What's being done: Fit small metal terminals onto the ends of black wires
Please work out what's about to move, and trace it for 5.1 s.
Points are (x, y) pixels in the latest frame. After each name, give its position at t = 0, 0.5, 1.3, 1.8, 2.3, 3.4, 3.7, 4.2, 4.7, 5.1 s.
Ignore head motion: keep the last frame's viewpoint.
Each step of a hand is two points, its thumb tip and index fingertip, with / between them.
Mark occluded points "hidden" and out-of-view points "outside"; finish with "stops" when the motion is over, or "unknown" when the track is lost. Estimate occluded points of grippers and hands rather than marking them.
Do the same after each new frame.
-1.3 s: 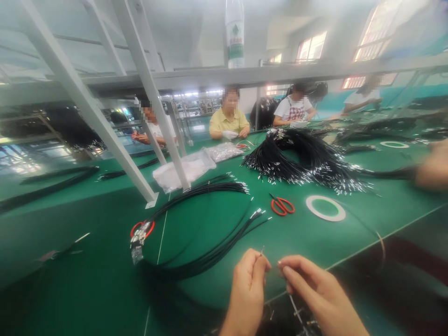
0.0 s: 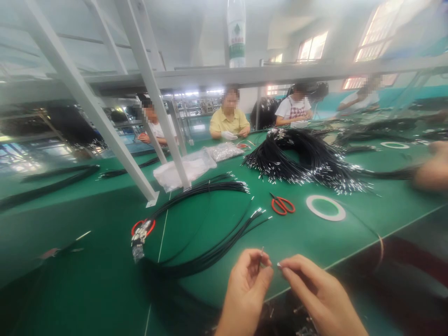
single black wire: (261, 259) (268, 260) (272, 262) (275, 262) (280, 259) (273, 258) (271, 257) (273, 260) (271, 262) (269, 263)
small metal terminal: (279, 264) (273, 259) (275, 258) (278, 257) (283, 254) (275, 254) (273, 254) (275, 257) stops
left hand: (272, 264)/(269, 263) (273, 260)/(276, 272) (271, 265)/(280, 266) (269, 270)/(279, 264) (279, 279)/(282, 261) (269, 262)/(275, 258) (270, 259)/(269, 259) (270, 261)/(268, 259) (271, 262)/(271, 263) (268, 264)/(269, 269)
right hand: (281, 269)/(275, 273) (276, 262)/(273, 273) (276, 261)/(274, 270) (277, 261)/(275, 269) (278, 260)/(280, 274) (272, 258)/(267, 264) (273, 262)/(266, 266) (274, 261)/(268, 267) stops

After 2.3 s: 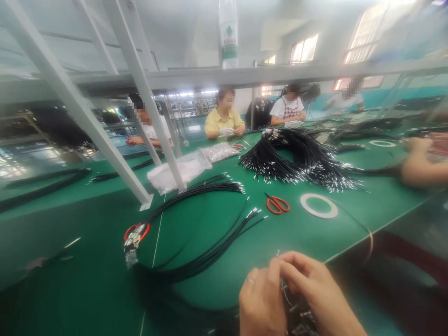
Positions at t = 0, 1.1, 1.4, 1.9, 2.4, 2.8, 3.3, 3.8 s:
single black wire: (275, 259) (268, 258) (266, 257) (268, 260) (266, 262) (264, 263) stops
small metal terminal: (278, 254) (270, 254) (268, 254) (270, 257) (269, 258) (267, 258) (265, 257) (263, 258)
left hand: (274, 279)/(277, 261) (264, 263)/(270, 258) (265, 259)/(265, 259) (265, 261)/(263, 259) (266, 262)/(266, 263) (263, 265)/(264, 270) (262, 260)/(265, 271) (260, 260)/(266, 279)
right hand: (273, 260)/(276, 274) (267, 259)/(263, 265) (268, 262)/(261, 266) (269, 261)/(264, 268) stops

